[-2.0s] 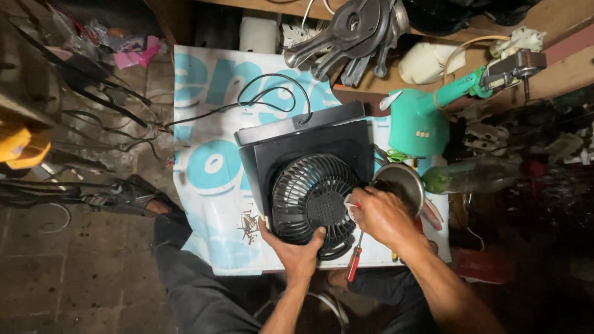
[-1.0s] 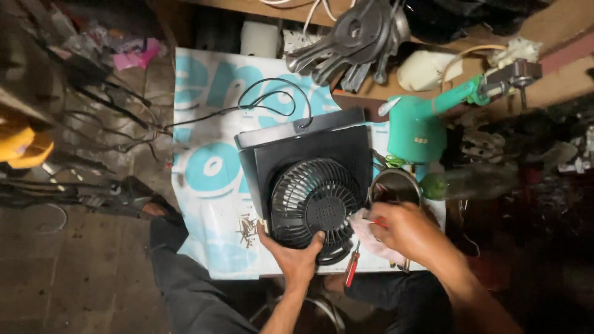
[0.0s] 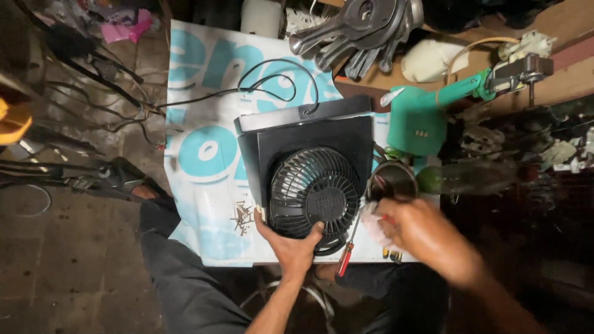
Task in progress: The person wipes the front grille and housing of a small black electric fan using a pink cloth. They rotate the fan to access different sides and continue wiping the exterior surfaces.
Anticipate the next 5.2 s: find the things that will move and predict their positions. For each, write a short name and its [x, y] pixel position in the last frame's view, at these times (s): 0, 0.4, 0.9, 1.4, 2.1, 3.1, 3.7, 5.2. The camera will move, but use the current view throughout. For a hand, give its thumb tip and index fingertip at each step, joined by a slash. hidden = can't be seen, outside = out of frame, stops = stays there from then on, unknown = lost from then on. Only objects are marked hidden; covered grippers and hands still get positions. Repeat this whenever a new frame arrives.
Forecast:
pink cloth: [375, 224] [355, 213] [373, 228] [348, 223] [345, 229] [374, 234] [356, 241] [359, 254]
red-handled screwdriver: [387, 219] hidden hidden hidden hidden [385, 230] [367, 227] [371, 240]
right hand: [383, 226]/[379, 220] [373, 223]/[359, 211] [381, 232]/[378, 219] [352, 225]/[358, 225] [348, 228]/[341, 219] [386, 237]/[380, 230] [358, 232]/[355, 223] [360, 244]/[361, 242]

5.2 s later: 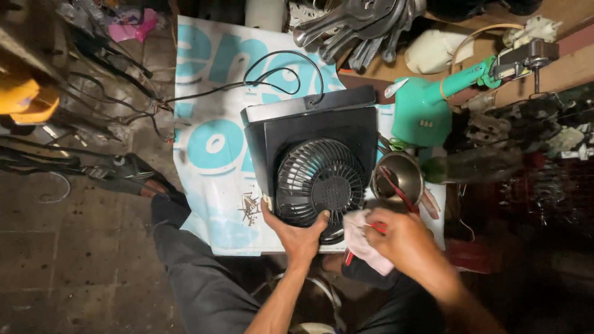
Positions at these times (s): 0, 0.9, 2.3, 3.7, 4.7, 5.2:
pink cloth: [365, 240] [347, 232] [329, 227] [354, 246] [350, 232] [336, 221]
red-handled screwdriver: [377, 226] [353, 217] hidden [369, 228] [364, 216] [349, 209]
right hand: [366, 231]/[367, 229] [344, 221]/[344, 217] [334, 227]/[330, 223] [358, 227]/[355, 222] [353, 217]/[348, 214] [349, 225]/[345, 226]

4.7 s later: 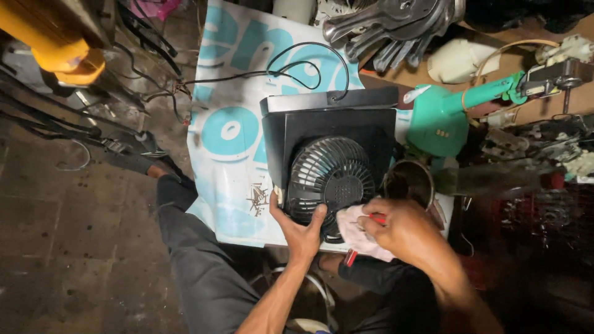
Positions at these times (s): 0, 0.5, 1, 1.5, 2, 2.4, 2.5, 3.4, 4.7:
small black electric fan: [329, 161] [329, 162] [330, 161] [329, 159] [328, 160] [328, 164] [330, 165] [330, 165] [310, 168]
pink cloth: [360, 233] [348, 220] [335, 189] [338, 178] [330, 199] [357, 278] [355, 285] [378, 254] [402, 230]
red-handled screwdriver: [376, 218] [361, 210] [348, 203] [351, 185] [342, 207] [378, 229] [378, 233] hidden hidden
left hand: [324, 208]/[271, 194] [326, 208]/[273, 194] [323, 208]/[274, 193] [326, 208]/[278, 194] [316, 209]/[275, 195] [301, 226]/[272, 209] [303, 251]/[286, 233] [286, 231]/[268, 207] [258, 178]/[251, 173]
right hand: [365, 218]/[360, 214] [361, 225]/[356, 226] [336, 198]/[344, 191] [340, 184]/[352, 177] [334, 209]/[337, 199] [374, 268]/[371, 263] [369, 279]/[366, 269] [385, 246]/[388, 233] [404, 228]/[411, 212]

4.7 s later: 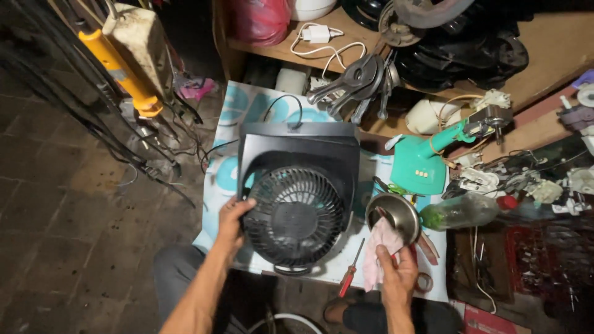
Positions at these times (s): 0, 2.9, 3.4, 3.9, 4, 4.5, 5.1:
small black electric fan: [297, 197] [302, 198] [297, 199] [302, 200] [302, 199] [302, 200] [307, 205]
pink cloth: [380, 251] [272, 296] [380, 281] [373, 194] [374, 199] [374, 207] [296, 118]
left hand: [253, 203]/[249, 200] [286, 162]/[282, 153] [248, 203]/[242, 215] [261, 200]/[248, 205] [258, 190]/[254, 196] [250, 188]/[255, 196] [257, 190]/[247, 185]
right hand: [380, 248]/[387, 235] [264, 285]/[270, 286] [368, 266]/[377, 282] [348, 198]/[356, 190] [352, 200]/[358, 192] [352, 206]/[357, 202] [285, 131]/[299, 135]

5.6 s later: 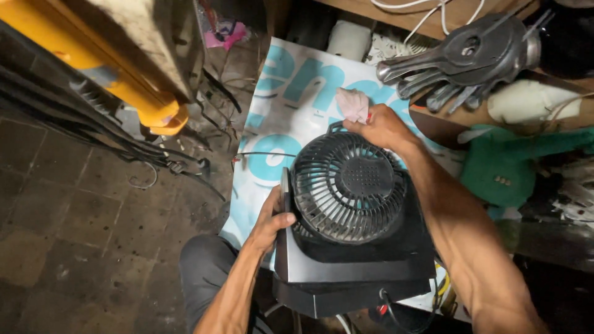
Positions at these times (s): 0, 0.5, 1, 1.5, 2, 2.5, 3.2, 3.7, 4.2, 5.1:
small black electric fan: [355, 219] [356, 225] [354, 237] [335, 249] [330, 214] [339, 193] [339, 211] stops
pink cloth: [353, 105] [373, 105] [452, 289] [456, 321] [406, 321] [380, 292] [374, 303] [322, 325] outside outside
red-handled screwdriver: hidden hidden hidden hidden [421, 281] [421, 271] [418, 283] [405, 309] [411, 311] [409, 289]
left hand: [295, 216]/[297, 181] [295, 223]/[300, 189] [287, 209]/[295, 209] [263, 231]/[273, 220] [265, 223]/[273, 202] [283, 210]/[292, 209] [269, 237]/[276, 240] [314, 308]/[320, 313] [324, 307]/[353, 300] outside
right hand: [344, 124]/[359, 131] [356, 128]/[370, 134] [453, 279]/[464, 273] [464, 327]/[470, 309] [417, 321]/[413, 306] [393, 298]/[399, 294] [392, 306]/[392, 297] [404, 309]/[397, 326] outside/[365, 314] [402, 298]/[400, 285]

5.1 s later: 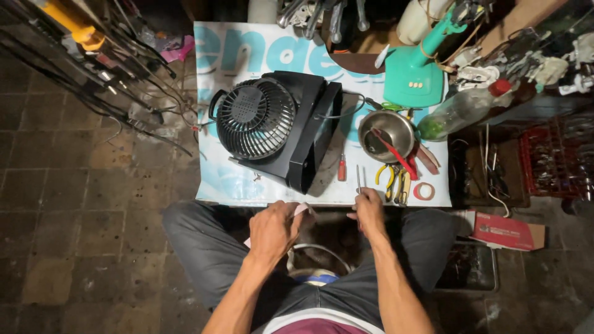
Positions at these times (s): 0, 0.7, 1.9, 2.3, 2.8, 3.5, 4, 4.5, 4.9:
pink cloth: [299, 215] [336, 225] [344, 217] [325, 219] [269, 211] [262, 209] [261, 205] [258, 205] [250, 208]
red-handled screwdriver: [359, 184] [355, 222] hidden [339, 261] [281, 245] [267, 241] [265, 240] [260, 240] [252, 240]
red toothbrush: [395, 154] [395, 154] [395, 154] [395, 154] [391, 144] [406, 153] [305, 135] [295, 145] [312, 123]
left hand: [303, 213]/[298, 211] [333, 213]/[336, 200] [343, 212]/[343, 211] [327, 212]/[323, 200] [264, 201]/[273, 200] [246, 200]/[259, 198] [249, 199]/[256, 205] [243, 197]/[254, 194] [237, 199]/[249, 203]
right hand: [358, 195]/[357, 189] [346, 231]/[357, 247] [351, 225]/[355, 206] [330, 220]/[328, 214] [388, 156]/[393, 151] [391, 149]/[396, 147] [292, 136]/[291, 133] [281, 138]/[282, 144] [304, 88]/[297, 96]

